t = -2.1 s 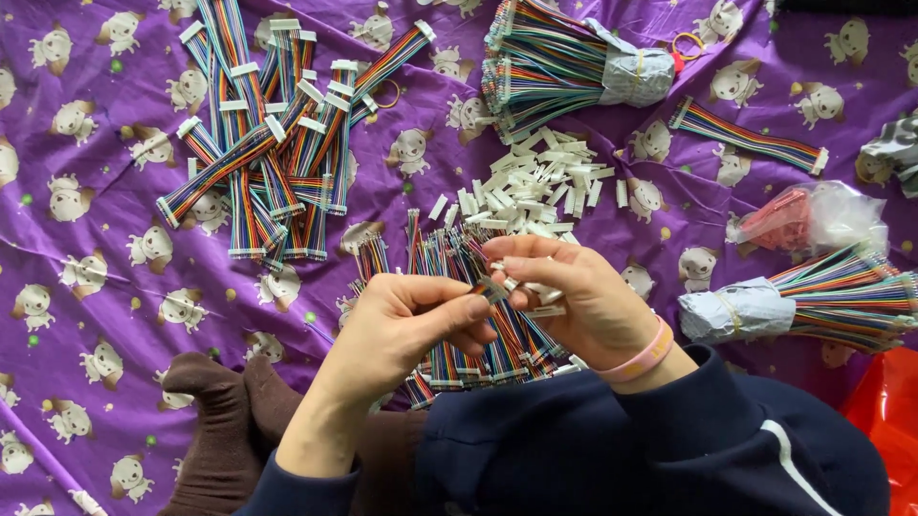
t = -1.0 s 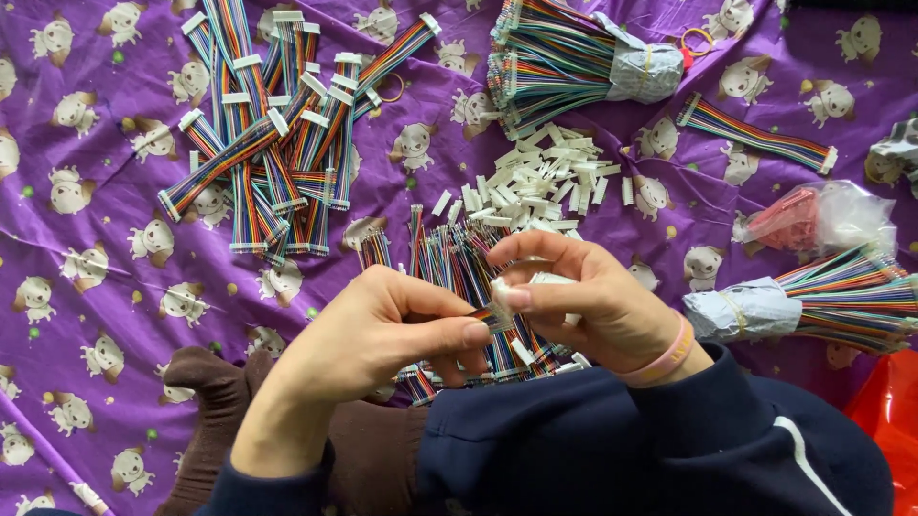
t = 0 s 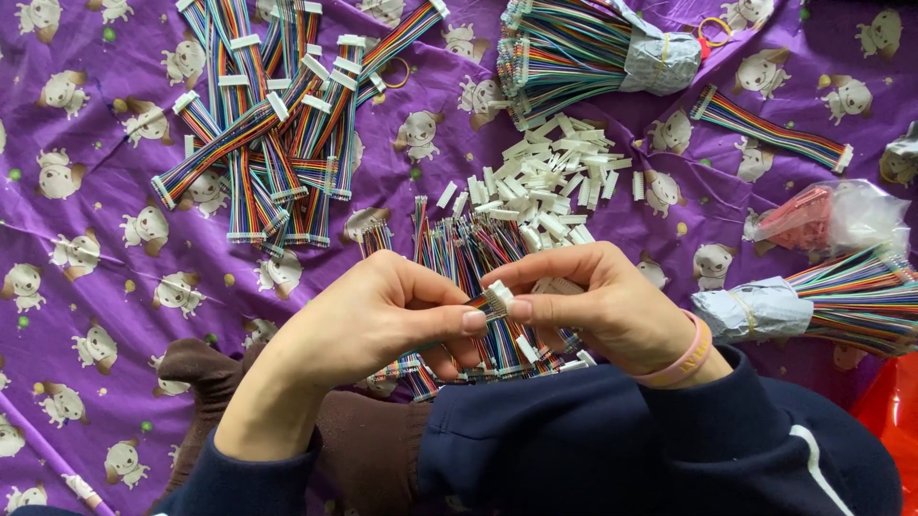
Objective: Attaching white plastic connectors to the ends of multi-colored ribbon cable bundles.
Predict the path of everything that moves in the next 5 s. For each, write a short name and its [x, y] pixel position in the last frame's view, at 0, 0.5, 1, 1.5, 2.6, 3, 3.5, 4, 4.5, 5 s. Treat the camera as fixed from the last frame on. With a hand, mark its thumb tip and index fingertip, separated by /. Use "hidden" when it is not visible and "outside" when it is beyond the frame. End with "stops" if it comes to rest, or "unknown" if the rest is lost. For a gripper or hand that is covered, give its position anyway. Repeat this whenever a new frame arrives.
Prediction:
rainbow ribbon cable: [476, 302] [480, 302] [430, 339] [427, 341] [404, 356] [402, 350] [405, 353] [409, 349] [467, 303] [468, 294]
right hand: [517, 313]/[501, 283] [523, 305]/[497, 287] [515, 307]/[495, 286] [510, 304]/[492, 287] [505, 305]/[487, 288] [502, 313]/[483, 294] [504, 309]/[490, 296] [499, 312]/[488, 298] [496, 311]/[485, 299] [499, 297]/[487, 285]

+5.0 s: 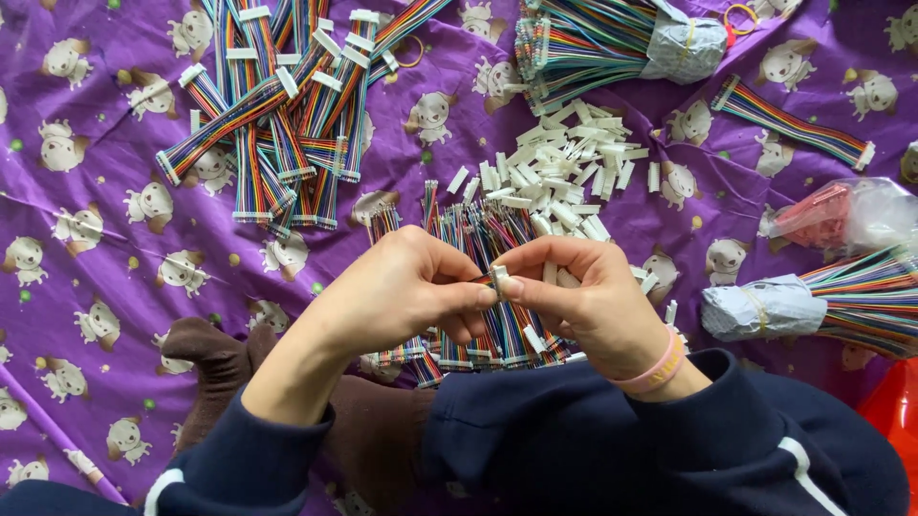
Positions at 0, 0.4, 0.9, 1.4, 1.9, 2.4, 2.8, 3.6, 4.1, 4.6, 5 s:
rainbow ribbon cable: [482, 282] [484, 286] [487, 283] [484, 279] [492, 272] [489, 272] [494, 272] [473, 275] [372, 289] [421, 261] [495, 267]
white plastic connector: [499, 278] [501, 282] [502, 283] [499, 282] [511, 273] [515, 267] [514, 269] [517, 266] [518, 266] [527, 257] [511, 261]
handful of white plastic connectors: [561, 277] [564, 278] [560, 281] [557, 280] [565, 295] [570, 296] [571, 298] [575, 308] [575, 308] [582, 300] [576, 316]
left hand: [488, 300]/[491, 316] [468, 295]/[457, 322] [477, 297]/[477, 311] [475, 296]/[473, 307] [486, 278]/[476, 296] [475, 288]/[468, 277] [482, 278]/[481, 275] [494, 282]/[486, 282] [499, 277]/[496, 279] [495, 277]/[502, 268] [484, 271]/[483, 257]
right hand: [513, 287]/[501, 274] [512, 289]/[502, 278] [510, 294]/[501, 284] [510, 291]/[500, 280] [522, 279]/[506, 261] [526, 271]/[511, 255] [524, 272]/[510, 257] [527, 270]/[512, 255] [528, 270]/[513, 255] [537, 256]/[520, 244] [530, 263]/[506, 261]

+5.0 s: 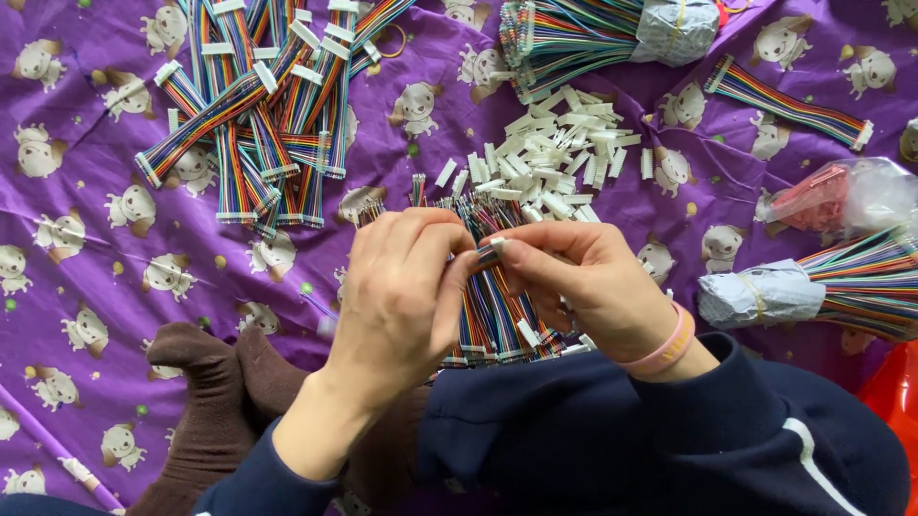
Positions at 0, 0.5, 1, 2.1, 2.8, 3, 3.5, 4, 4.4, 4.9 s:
rainbow ribbon cable: [478, 255] [458, 267] [291, 206] [180, 136] stops
white plastic connector: [493, 248] [490, 253] [375, 150] [238, 97] stops
rainbow ribbon cable: hidden hidden [530, 265] [528, 279] [490, 189] [471, 189] [464, 182] [450, 245] [500, 313] [504, 312]
left hand: [469, 260]/[468, 245] [469, 263]/[469, 256] [354, 142]/[350, 138] [512, 278]/[555, 245] [519, 271]/[546, 243] [514, 251]/[538, 234] [506, 245]/[533, 232] [420, 163]/[453, 145] [531, 262]/[552, 262] [538, 262]/[554, 274]
right hand: [517, 251]/[494, 249] [509, 255]/[488, 259] [524, 233]/[499, 224] [574, 314]/[596, 336] [537, 285]/[540, 313] [530, 279]/[535, 316] [522, 287]/[533, 320] [507, 311]/[484, 309] [554, 234]/[534, 245] [543, 247]/[531, 237]

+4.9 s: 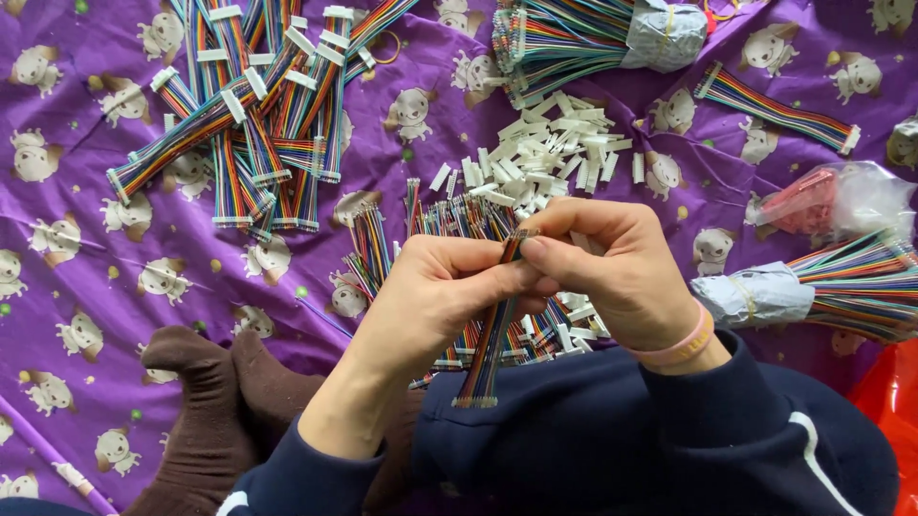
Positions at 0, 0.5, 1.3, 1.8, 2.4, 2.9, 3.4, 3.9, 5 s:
rainbow ribbon cable: [496, 318] [493, 323] [479, 336] [466, 311] [477, 283] [469, 322] [443, 332] [434, 341] [420, 344]
white plastic connector: hidden hidden hidden hidden hidden hidden [543, 222] [525, 267] [513, 279]
handful of white plastic connectors: hidden hidden hidden hidden hidden [588, 280] [568, 266] [566, 292] [581, 303]
left hand: [530, 269]/[546, 280] [525, 275]/[543, 277] [529, 261]/[549, 273] [506, 255]/[525, 263] [504, 257]/[519, 252] [505, 261]/[525, 269] [494, 277]/[510, 291] [495, 291]/[513, 306] [489, 308]/[498, 332]
right hand: [535, 253]/[523, 243] [532, 255]/[512, 241] [535, 232]/[516, 238] [541, 232]/[523, 231] [541, 236]/[533, 237] [547, 231]/[538, 255] [545, 243]/[521, 182] [529, 241]/[506, 241] [535, 283]/[500, 266]

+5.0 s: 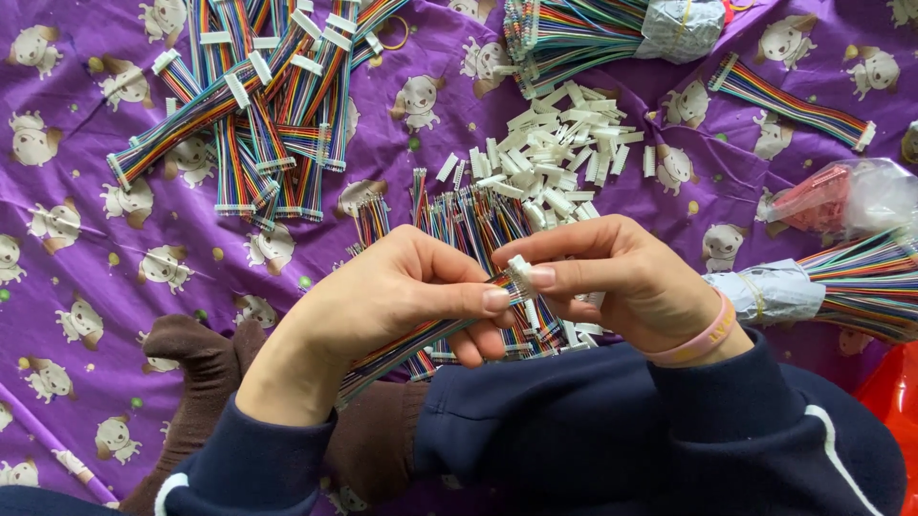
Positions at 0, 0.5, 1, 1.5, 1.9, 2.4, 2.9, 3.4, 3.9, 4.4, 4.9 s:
rainbow ribbon cable: [427, 335] [423, 333] [416, 331] [412, 330] [417, 329] [418, 329] [415, 329] [420, 331] [421, 330] [483, 266] [483, 273]
white plastic connector: [521, 272] [518, 275] [517, 273] [513, 274] [519, 273] [513, 272] [512, 270] [510, 276] [509, 272] [502, 262] [504, 271]
handful of white plastic connectors: [590, 297] [589, 299] [587, 299] hidden hidden hidden hidden [561, 263] stops
left hand: [498, 299]/[505, 324] [497, 301]/[500, 323] [495, 301]/[496, 320] [489, 305]/[491, 331] [495, 304]/[499, 316] [494, 302]/[498, 320] [493, 297]/[496, 315] [489, 301]/[499, 315] [492, 299]/[499, 315] [490, 281]/[499, 301] [482, 289]/[480, 308]
right hand: [544, 276]/[508, 259] [542, 276]/[504, 261] [539, 277]/[503, 260] [535, 283]/[502, 263] [540, 278]/[506, 259] [535, 278]/[504, 257] [533, 276]/[505, 254] [530, 282]/[503, 260] [528, 277]/[503, 258] [513, 272]/[499, 258] [511, 279]/[499, 269]

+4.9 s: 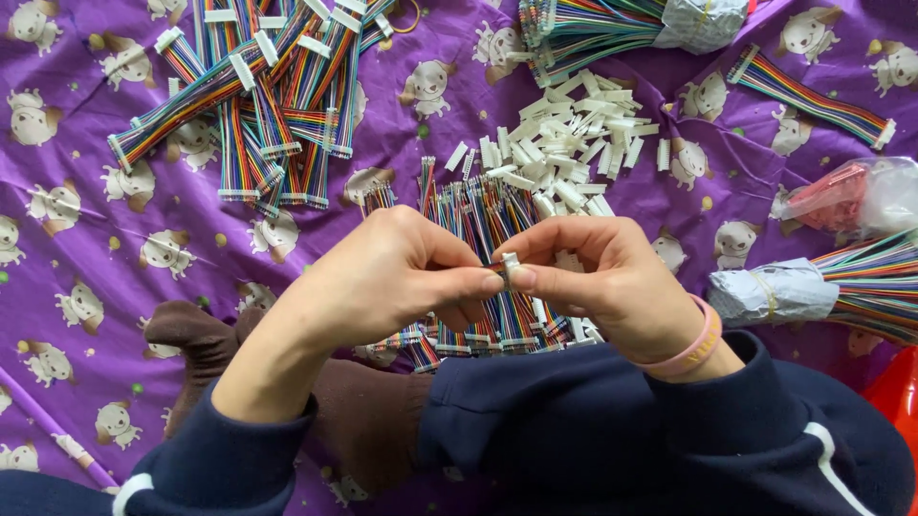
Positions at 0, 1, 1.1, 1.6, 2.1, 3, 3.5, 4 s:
rainbow ribbon cable: [491, 269] [464, 281] [473, 282] [443, 300] [430, 314] [447, 302] [458, 275] [459, 272]
white plastic connector: [512, 268] [530, 257] [530, 254] [525, 261] [522, 271] [524, 266] stops
handful of white plastic connectors: [568, 262] [591, 289] [593, 287] [588, 292] hidden hidden hidden hidden
left hand: [489, 286]/[486, 305] [492, 265]/[500, 255] [482, 258]/[488, 248] [474, 263]/[475, 272] [473, 267]/[466, 280] [493, 260]/[492, 271] [489, 270]/[490, 272] [493, 268]/[493, 274]
right hand: [519, 277]/[507, 266] [545, 260]/[524, 242] [545, 258]/[524, 240] [541, 265]/[520, 247] [534, 280]/[516, 264] [540, 273]/[524, 254] [527, 278]/[516, 263] [528, 274]/[518, 259]

